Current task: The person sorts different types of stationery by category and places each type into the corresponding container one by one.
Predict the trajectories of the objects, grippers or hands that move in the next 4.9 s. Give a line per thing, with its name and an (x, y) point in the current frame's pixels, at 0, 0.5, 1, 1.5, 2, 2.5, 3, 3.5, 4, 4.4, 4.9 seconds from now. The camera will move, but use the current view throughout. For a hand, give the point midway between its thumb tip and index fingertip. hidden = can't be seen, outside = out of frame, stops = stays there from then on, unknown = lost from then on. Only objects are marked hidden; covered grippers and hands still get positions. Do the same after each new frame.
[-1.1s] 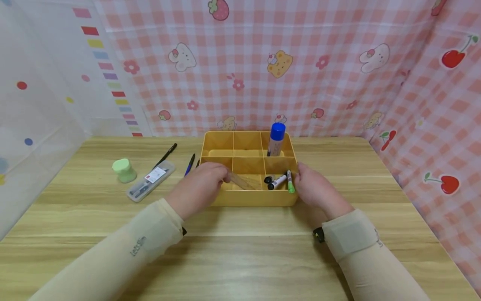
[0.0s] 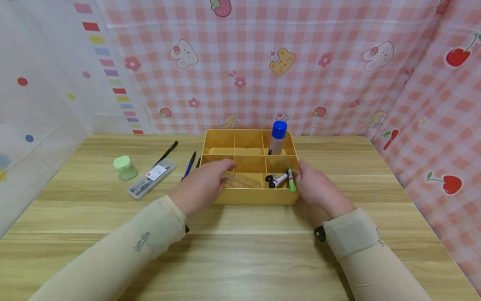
left hand: (233, 173) (236, 178) (227, 175) (207, 172) (199, 174) (188, 179) (181, 181) (178, 182) (177, 183) unknown

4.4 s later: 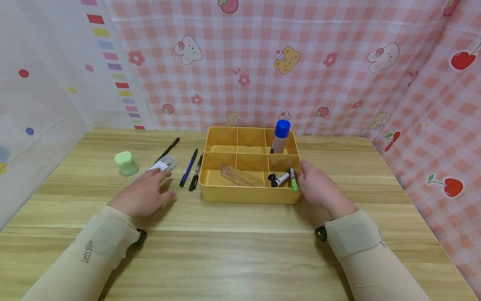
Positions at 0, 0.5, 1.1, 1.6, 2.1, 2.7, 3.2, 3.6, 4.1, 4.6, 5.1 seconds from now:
clear compass case with white label: (159, 167) (159, 167) (159, 167) (159, 167) (159, 167) (159, 167) (153, 172) (155, 172) (155, 171) (162, 159) (187, 149)

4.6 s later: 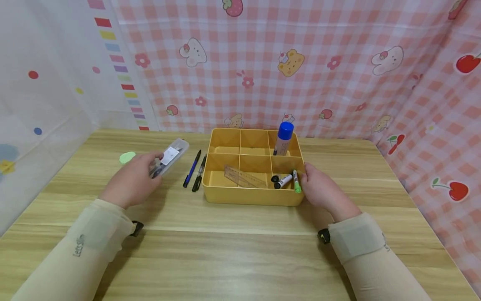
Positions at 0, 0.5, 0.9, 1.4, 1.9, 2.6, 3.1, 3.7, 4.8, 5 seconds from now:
clear compass case with white label: (167, 160) (192, 150) (219, 138) (246, 143) (251, 151) (246, 149) stops
left hand: (167, 165) (189, 157) (215, 143) (241, 147) (248, 153) (196, 127) (168, 155) (167, 160) (168, 156) (172, 153)

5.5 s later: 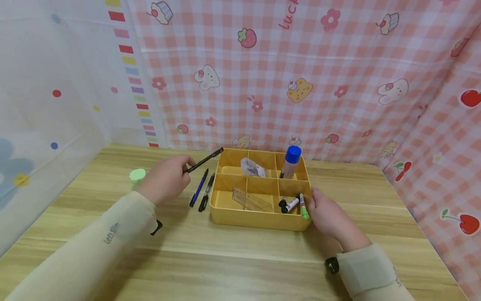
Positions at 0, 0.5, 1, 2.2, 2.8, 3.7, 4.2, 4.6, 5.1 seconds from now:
slim all-black pen: (204, 161) (214, 170) (214, 169) (224, 171) stops
left hand: (192, 169) (198, 174) (202, 173) (219, 169) (216, 168) (207, 194) (212, 205) (214, 205) (217, 208)

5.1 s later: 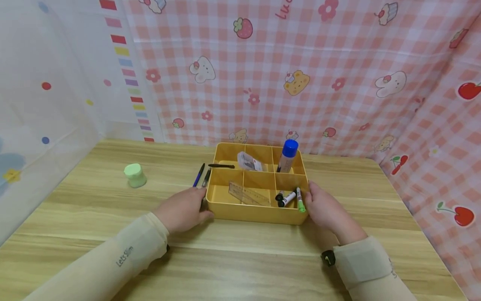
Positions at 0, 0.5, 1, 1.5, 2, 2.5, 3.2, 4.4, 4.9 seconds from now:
left hand: (213, 203) (210, 202) (202, 194) (198, 188) (195, 188) (189, 189) stops

